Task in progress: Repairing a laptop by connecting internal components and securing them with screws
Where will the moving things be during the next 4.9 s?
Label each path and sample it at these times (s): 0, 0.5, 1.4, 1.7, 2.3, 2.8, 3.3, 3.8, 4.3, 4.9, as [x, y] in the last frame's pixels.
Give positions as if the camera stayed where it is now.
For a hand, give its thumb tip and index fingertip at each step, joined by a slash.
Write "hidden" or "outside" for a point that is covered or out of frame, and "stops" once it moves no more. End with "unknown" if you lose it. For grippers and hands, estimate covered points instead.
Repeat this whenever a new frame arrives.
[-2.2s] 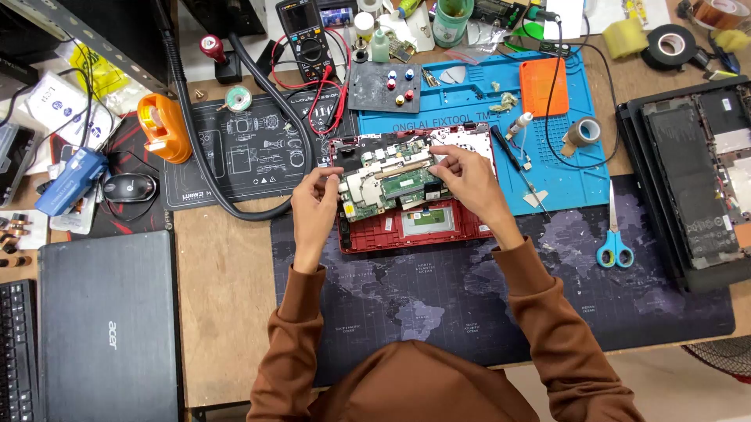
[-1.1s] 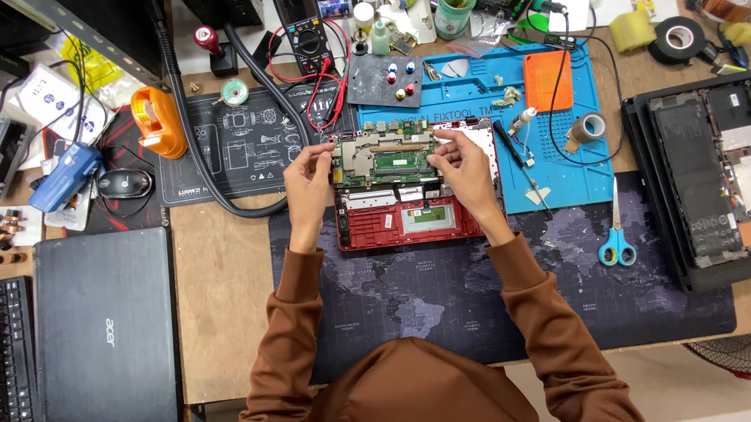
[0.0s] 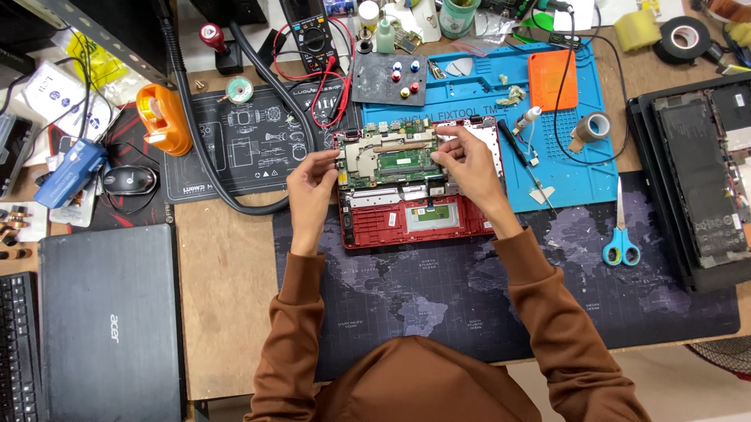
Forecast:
black and blue screwdriver: [520, 154] [520, 154] [520, 154] [520, 154] [520, 154] [514, 139] [524, 131] [545, 106] [540, 96] [537, 95]
left hand: [336, 172]/[340, 148] [338, 175]/[339, 149] [340, 178]/[346, 158] [338, 178]/[344, 159] [341, 176]/[349, 161] [395, 173]/[397, 159] [416, 177]/[420, 166] [420, 141]/[422, 134] [447, 83]/[455, 84] [447, 81]/[457, 83]
right hand: [433, 156]/[436, 130] [433, 157]/[436, 132] [433, 158]/[436, 134] [433, 157]/[436, 136] [434, 154]/[434, 137] [513, 146]/[516, 127] [523, 143]/[523, 125] [529, 106]/[533, 101] [530, 100]/[529, 96] [527, 100]/[528, 95]

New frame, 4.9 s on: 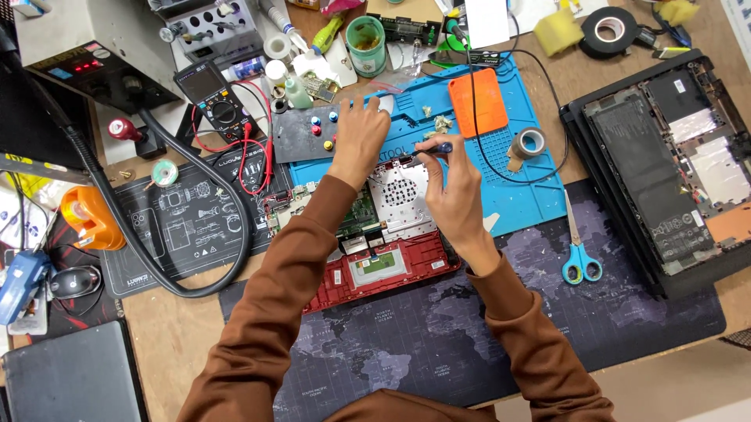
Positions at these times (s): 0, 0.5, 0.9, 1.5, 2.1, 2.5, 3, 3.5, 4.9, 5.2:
black and blue screwdriver: [429, 150] [428, 153] [434, 153] [423, 122] [430, 126] [420, 169] [310, 220] [263, 234] [195, 220] [186, 217]
left hand: [370, 122]/[379, 124] [372, 127]/[381, 123] [372, 126]/[380, 123] [371, 140]/[378, 140] [373, 138]/[373, 128] [344, 174]/[342, 169] [256, 229]/[261, 224] [233, 240]/[243, 236] [268, 236]/[226, 212] [268, 237]/[227, 211]
right hand: [426, 152]/[426, 146] [426, 154]/[424, 149] [431, 154]/[428, 150] [421, 119]/[420, 116] [428, 123]/[427, 120] [425, 162]/[430, 159] [318, 209]/[326, 205] [274, 222]/[282, 218] [218, 213]/[198, 196] [208, 208]/[194, 191]

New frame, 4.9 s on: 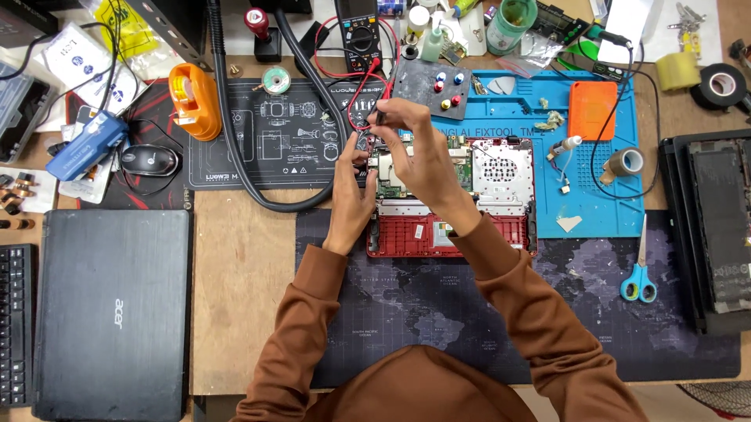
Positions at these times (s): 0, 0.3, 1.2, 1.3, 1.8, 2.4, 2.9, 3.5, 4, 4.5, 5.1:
black and blue screwdriver: [377, 122] [374, 115] [375, 114] [376, 115] [385, 100] outside outside hidden hidden hidden hidden
dark metal tweezers: hidden hidden hidden hidden hidden hidden hidden hidden outside outside [451, 154]
left hand: [373, 171]/[352, 133] [374, 172]/[356, 132] [374, 170]/[361, 133] [373, 170]/[362, 133] [341, 124]/[328, 82] [336, 92]/[322, 59] [341, 96]/[331, 63] [345, 95]/[335, 68] [347, 94]/[339, 67] [350, 94]/[341, 69] [372, 166]/[372, 142]
right hand: [378, 126]/[384, 100] [378, 116]/[383, 93] [376, 116]/[383, 101] [374, 119]/[384, 104] [382, 106]/[378, 75] outside outside outside outside outside [454, 165]/[447, 148]

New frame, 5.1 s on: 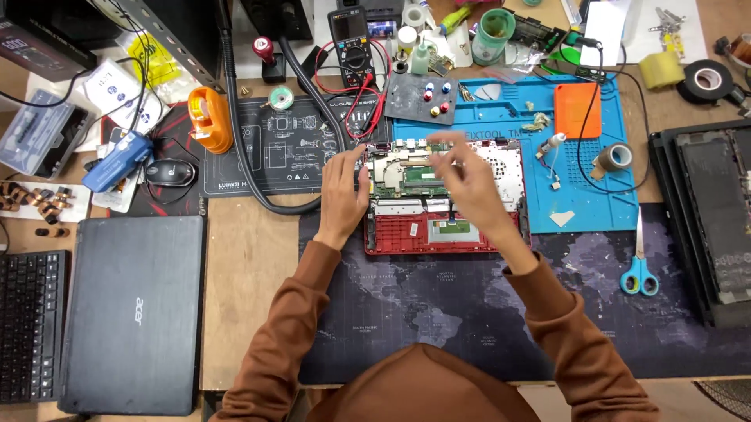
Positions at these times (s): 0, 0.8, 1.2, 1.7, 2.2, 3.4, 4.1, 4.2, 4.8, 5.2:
dark metal tweezers: [432, 150] [397, 207] [398, 207] [395, 208] [395, 208] [394, 209] [393, 208] [394, 208] [401, 202] [450, 202]
left hand: [365, 169]/[365, 147] [370, 196]/[375, 189] [372, 197]/[375, 191] [372, 194]/[376, 192] [374, 199]/[373, 199] [377, 199]/[373, 199] [376, 199]/[373, 199] [375, 199]/[372, 200] [375, 199]/[374, 199] [409, 203]/[411, 201]
right hand: [434, 160]/[428, 145] [410, 205]/[401, 204] [410, 205]/[404, 207] [407, 207]/[402, 214] [406, 209]/[401, 214] [405, 211]/[401, 217] [404, 209]/[400, 216] [404, 208]/[400, 214] [411, 207]/[408, 212] [460, 206]/[454, 208]

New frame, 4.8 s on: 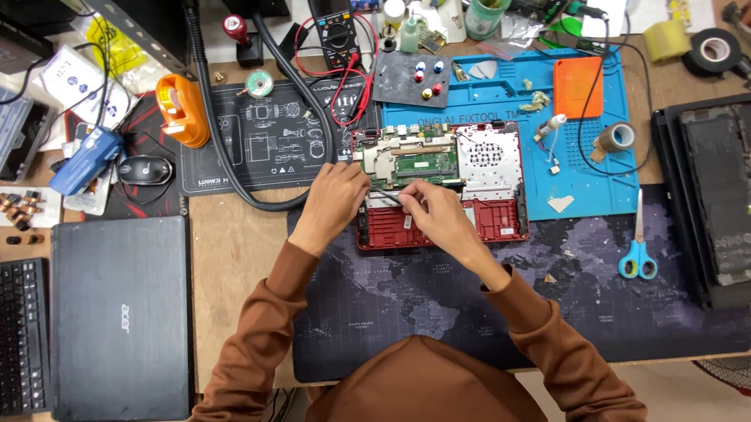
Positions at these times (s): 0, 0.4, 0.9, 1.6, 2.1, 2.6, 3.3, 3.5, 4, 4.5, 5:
dark metal tweezers: [392, 193] [444, 193] [438, 203] [442, 206] [440, 203] [439, 199] [439, 198] [448, 200] [491, 198] [477, 200] [476, 202]
left hand: [365, 190]/[364, 189] [401, 193]/[403, 191] [408, 184]/[412, 182] [424, 182]/[420, 178] [418, 180]/[423, 176] [404, 197]/[416, 189] [403, 197]/[420, 187] [405, 200]/[420, 186] [423, 203]/[438, 188] [429, 207]/[445, 196] [430, 208]/[451, 191]
right hand: [403, 199]/[400, 204] [455, 197]/[448, 198] [450, 208]/[444, 200] [452, 211]/[448, 204] [452, 212]/[447, 204] [452, 210]/[446, 202] [451, 208]/[446, 200] [459, 211]/[455, 202] [502, 207]/[498, 198] [492, 208]/[484, 203] [491, 209]/[483, 204]

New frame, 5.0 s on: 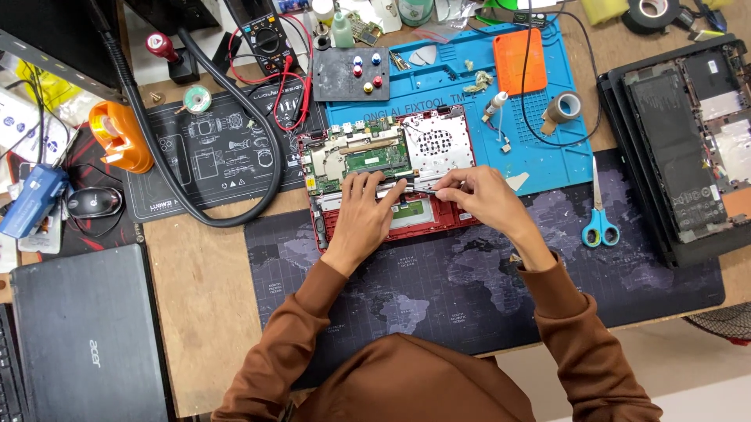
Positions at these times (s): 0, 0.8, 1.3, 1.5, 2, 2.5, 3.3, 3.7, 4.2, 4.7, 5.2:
dark metal tweezers: [427, 191] [429, 190] [429, 192] [429, 192] [428, 186] [429, 184] [429, 183] [429, 183] [429, 183] [451, 166] [426, 171]
left hand: [385, 203]/[402, 183] [386, 203]/[401, 185] [384, 205]/[402, 189] [385, 205]/[403, 190] [388, 203]/[402, 185] [404, 185]/[394, 184] [394, 189]/[393, 185] [393, 189]/[393, 183] [407, 192]/[393, 183] stops
right hand: [442, 196]/[434, 192] [442, 196]/[435, 190] [443, 195]/[435, 192] [442, 196]/[436, 191] [443, 194]/[436, 188] [445, 188]/[439, 184] [445, 188]/[438, 183] [445, 188]/[439, 184] [444, 188]/[438, 183] [435, 183]/[437, 171] [418, 183]/[420, 185]

